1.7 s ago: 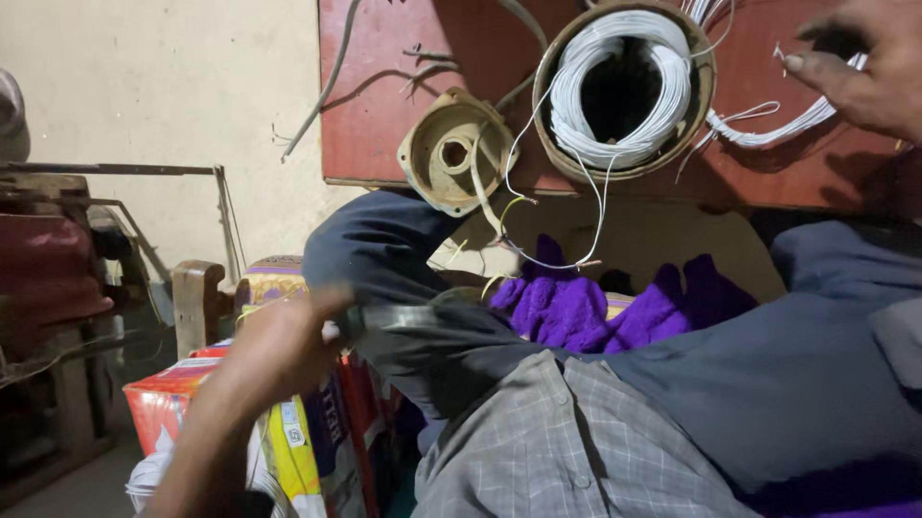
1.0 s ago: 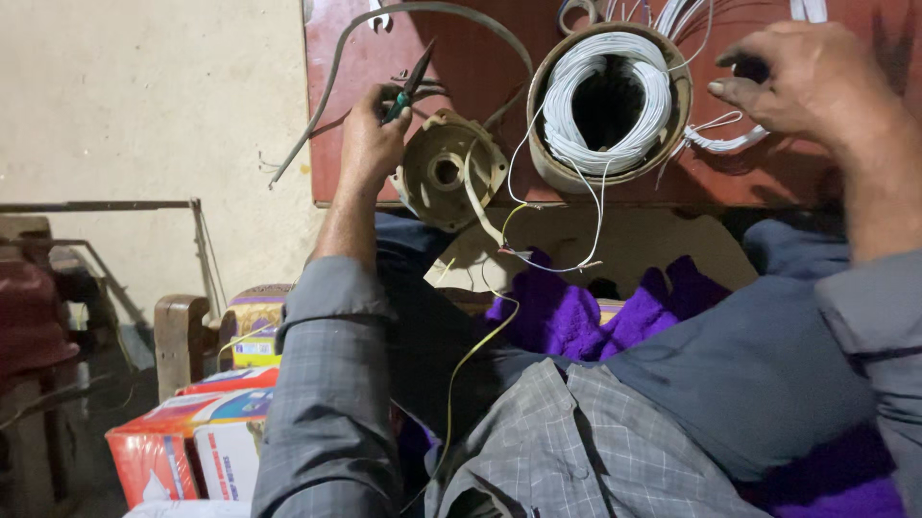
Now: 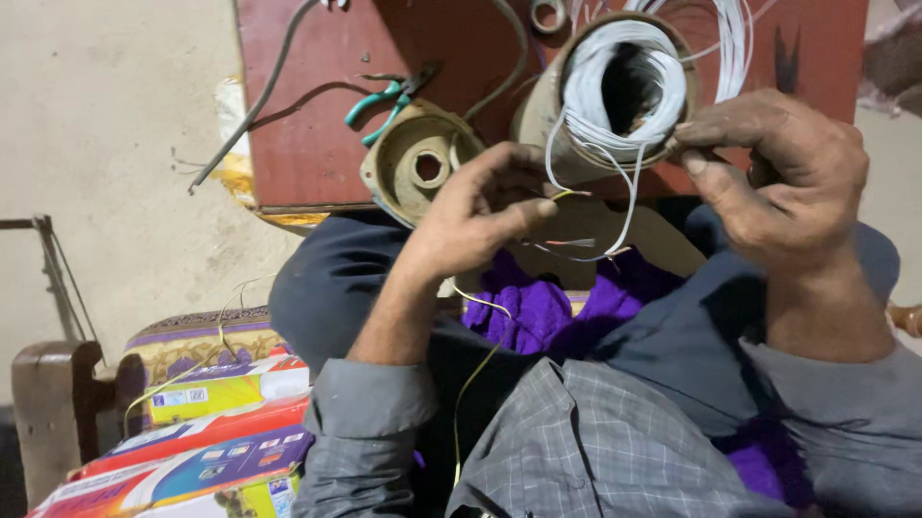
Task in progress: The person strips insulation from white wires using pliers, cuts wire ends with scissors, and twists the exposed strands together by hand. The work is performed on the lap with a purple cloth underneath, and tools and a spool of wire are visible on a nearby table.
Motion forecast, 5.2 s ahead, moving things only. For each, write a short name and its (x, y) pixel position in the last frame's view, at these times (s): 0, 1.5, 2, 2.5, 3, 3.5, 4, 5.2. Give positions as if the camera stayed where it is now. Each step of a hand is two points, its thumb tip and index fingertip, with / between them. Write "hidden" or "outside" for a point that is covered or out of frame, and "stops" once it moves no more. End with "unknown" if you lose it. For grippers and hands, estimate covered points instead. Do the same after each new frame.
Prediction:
sheathed cable with red, yellow and blue leads: (536, 242) (536, 242) (536, 242) (536, 242) (525, 245) (554, 210) (566, 167) (563, 216)
white lead wire with yellow splice: (549, 155) (589, 146) (626, 165) (787, 187) stops
left hand: (540, 217)/(544, 171) (621, 162)/(645, 120) (697, 182)/(682, 187) (655, 277)/(655, 264) (778, 318)/(791, 299) (861, 269)/(915, 240) outside outside
right hand: (694, 148)/(690, 132) (674, 135)/(669, 103) (764, 190)/(779, 147) (827, 275)/(851, 235) (815, 331)/(823, 300) outside outside outside

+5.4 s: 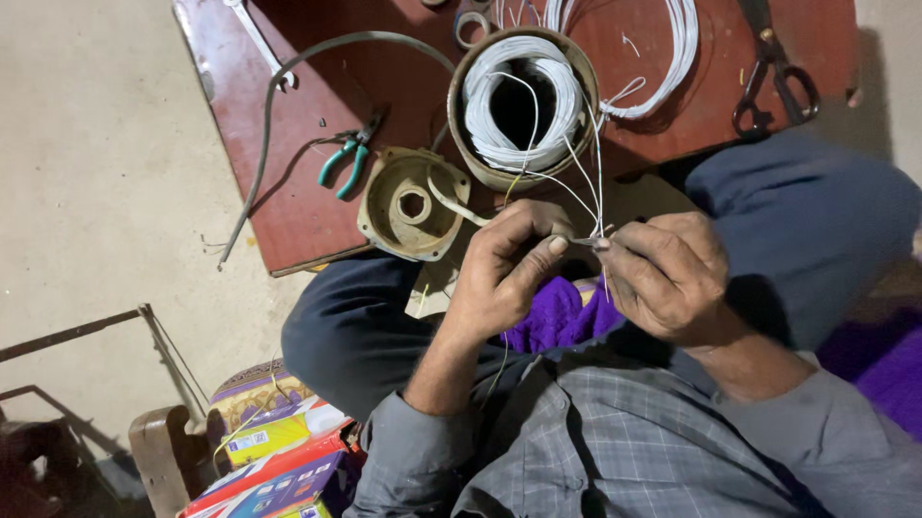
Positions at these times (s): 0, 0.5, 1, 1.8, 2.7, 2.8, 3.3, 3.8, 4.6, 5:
large black-handled scissors: (766, 46) (766, 46) (766, 46) (766, 46) (820, 38) (821, 71) (781, 192) (769, 136) (815, 174) (717, 161)
sheathed cable with red, yellow and blue leads: (487, 224) (521, 238) (512, 253) (498, 247) (531, 238) (530, 244) (515, 259) (498, 265) (502, 262) (509, 264)
left hand: (561, 244)/(561, 240) (603, 252)/(605, 250) (579, 278)/(596, 257) (569, 280)/(573, 268) (602, 283)/(611, 268) (601, 296)/(609, 282) (567, 320)/(571, 308) (540, 346)/(545, 341) (539, 343)/(548, 338) (569, 347)/(561, 338)
right hand: (604, 244)/(607, 248) (614, 269)/(615, 267) (595, 293)/(587, 290) (762, 25)/(774, 16) outside/(833, 9) (865, 65)/(833, 77) (696, 297)/(736, 286) (606, 303)/(637, 316) (659, 346)/(680, 358) (607, 321)/(637, 334)

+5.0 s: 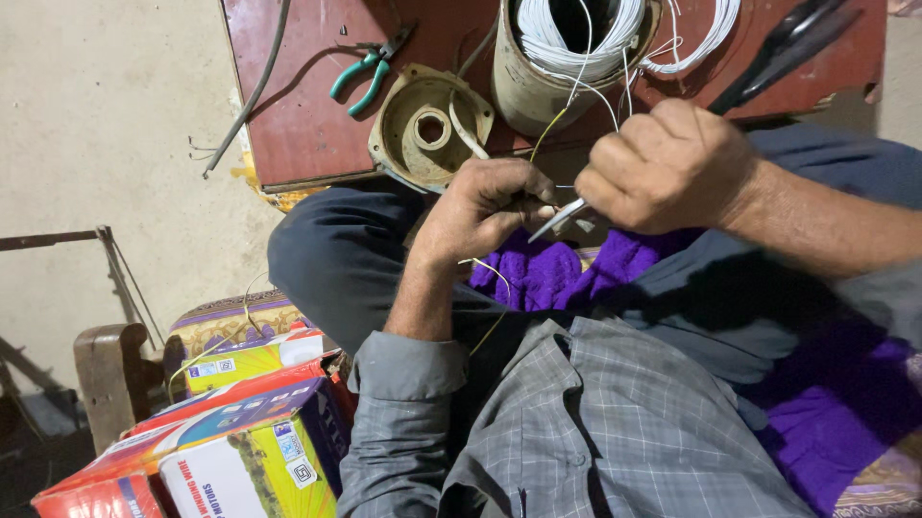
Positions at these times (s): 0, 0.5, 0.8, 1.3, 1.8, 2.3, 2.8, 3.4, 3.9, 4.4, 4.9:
large black-handled scissors: (720, 109) (800, 101) (719, 89) (688, 100) (719, 68) (733, 86) (625, 209) (755, 172) (718, 137) (757, 192) (726, 131)
sheathed cable with red, yellow and blue leads: (490, 160) (465, 157) (470, 157) (457, 148) (444, 145) (430, 138) (496, 129) (528, 105) (552, 101) (540, 103) (553, 114)
left hand: (549, 215)/(542, 201) (529, 214)/(525, 201) (540, 216)/(537, 204) (515, 202)/(523, 200) (506, 189)/(512, 188) (497, 175)/(500, 175) (548, 194)/(536, 181) (540, 182)/(556, 164) (559, 172)/(576, 154) (563, 174)/(578, 158) (564, 178)/(583, 154)
right hand: (601, 170)/(636, 180) (654, 158)/(686, 168) (611, 154)/(640, 160) (572, 152)/(610, 169) (600, 136)/(630, 142) (585, 187)/(649, 167) (559, 214)/(612, 196) (627, 210)/(713, 186) (590, 175)/(650, 154) (642, 222)/(731, 188) (584, 191)/(662, 159)

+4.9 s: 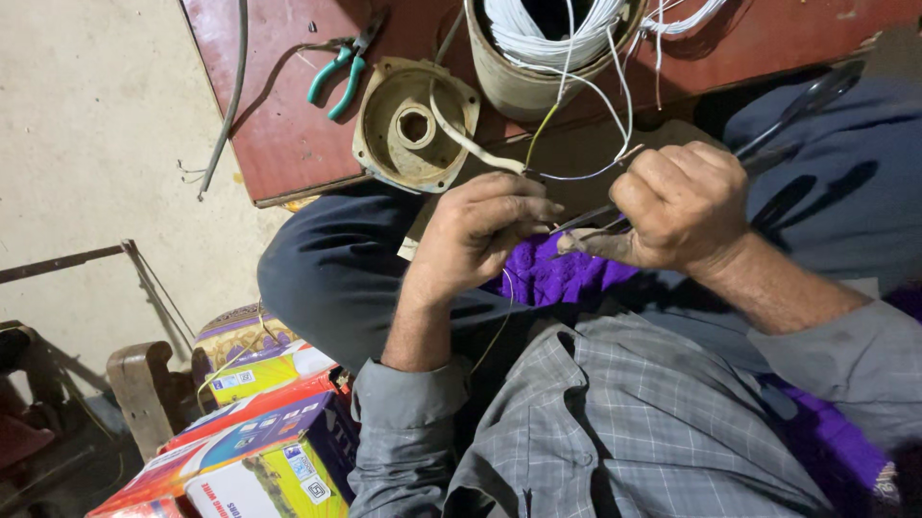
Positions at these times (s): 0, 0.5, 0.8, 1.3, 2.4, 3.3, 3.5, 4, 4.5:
large black-handled scissors: (720, 165) (725, 164) (777, 211) (733, 157) (627, 255) (572, 183) (562, 188) (595, 147) (613, 134)
sheathed cable with red, yellow and blue leads: (514, 167) (522, 158) (518, 154) (519, 163) (457, 146) (423, 179) (420, 176) (424, 180) (429, 181)
left hand: (534, 235)/(551, 212) (537, 230)/(551, 222) (545, 220)/(549, 214) (527, 227)/(545, 216) (467, 162)/(484, 145) (470, 202)/(491, 175) (460, 192)/(481, 160) (463, 204)/(484, 170) (466, 206)/(485, 170)
right hand: (558, 248)/(645, 206) (572, 232)/(621, 213) (605, 278)/(697, 252) (558, 231)/(633, 206) (635, 273)/(601, 219) (507, 158)/(534, 137) (508, 193)/(524, 160) (518, 162)/(539, 130) (533, 163)/(554, 142)

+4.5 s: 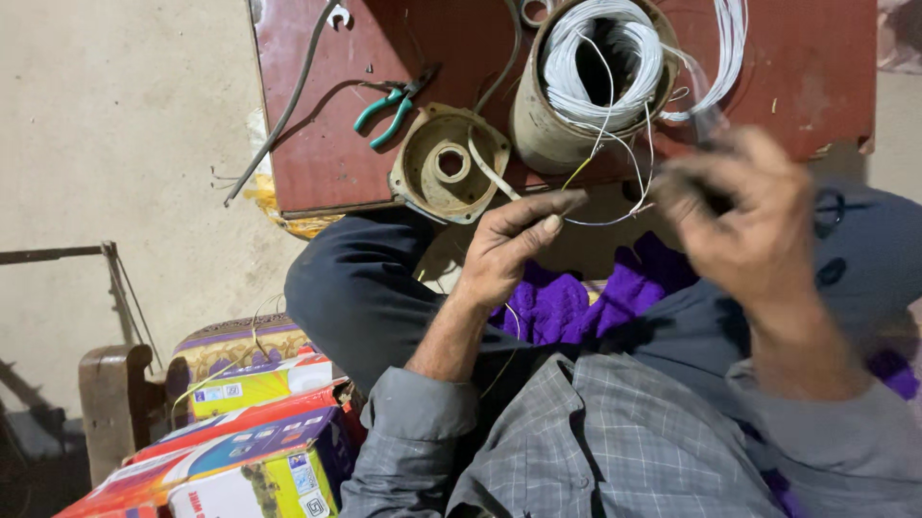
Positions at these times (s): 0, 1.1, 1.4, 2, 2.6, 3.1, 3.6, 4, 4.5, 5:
large black-handled scissors: (723, 170) (657, 254) (671, 245) (674, 249) (673, 276) (652, 188) (625, 235) (616, 189) (585, 194) (625, 233)
sheathed cable with red, yellow and blue leads: (521, 200) (560, 201) (568, 193) (565, 199) (528, 201) (505, 193) (484, 199) (487, 196) (478, 198) (479, 196)
left hand: (557, 226)/(575, 197) (596, 247)/(599, 227) (597, 253)/(612, 224) (587, 246)/(592, 235) (570, 252)/(574, 242) (570, 240)/(574, 246) (540, 250)/(545, 255) (550, 249)/(544, 253) (538, 250)/(537, 254) (536, 244)/(541, 251)
right hand: (642, 189)/(660, 174) (620, 258)/(633, 216) (623, 236)/(634, 203) (601, 259)/(622, 210) (621, 295)/(630, 263) (606, 215)/(573, 208) (593, 280)/(592, 255) (602, 215)/(582, 215) (569, 226)/(560, 218) (592, 282)/(597, 261)

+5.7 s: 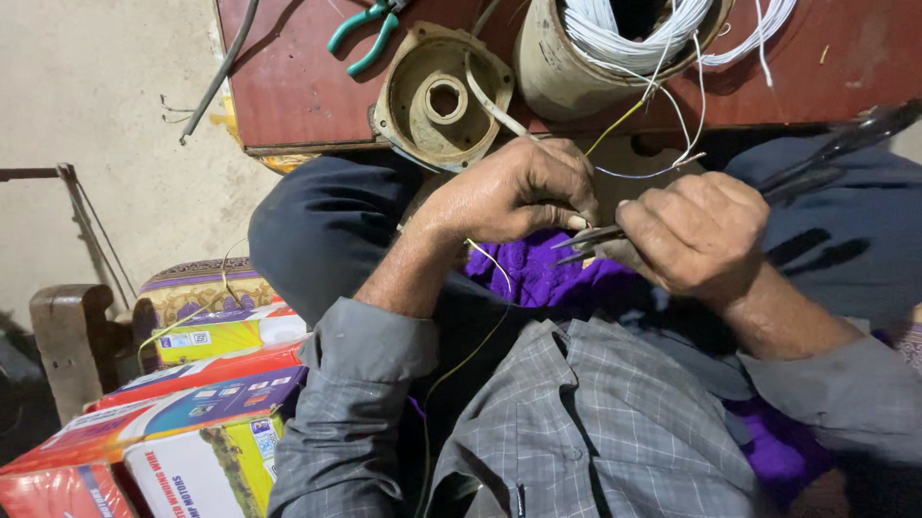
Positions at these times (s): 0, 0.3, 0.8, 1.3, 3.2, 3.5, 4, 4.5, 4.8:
large black-handled scissors: (735, 199) (780, 330) (740, 278) (695, 277) outside stops
sheathed cable with red, yellow and blue leads: (536, 141) (536, 136) (534, 164) (517, 166) (570, 188) (563, 195) (551, 192) (538, 189) (538, 189)
white lead wire with yellow splice: (666, 46) (666, 46) (666, 46) (666, 46) (666, 46) (666, 46) (647, 79) (501, 10) (526, 65)
white lead wire with free end: (764, 50) (764, 50) (764, 50) (764, 50) (764, 50) (764, 50) (741, 88) (738, 77) (729, 88)
left hand: (583, 235)/(586, 220) (568, 219)/(590, 205) (484, 203)/(486, 189) (456, 202)/(463, 186) (555, 233)/(572, 215) (560, 243)/(578, 223) (654, 140)/outside (479, 42)/outside (494, 77)/(495, 36)
right hand: (595, 242)/(629, 206) (678, 310)/(722, 288) (686, 259)/(714, 252) (647, 266)/(678, 255) unknown

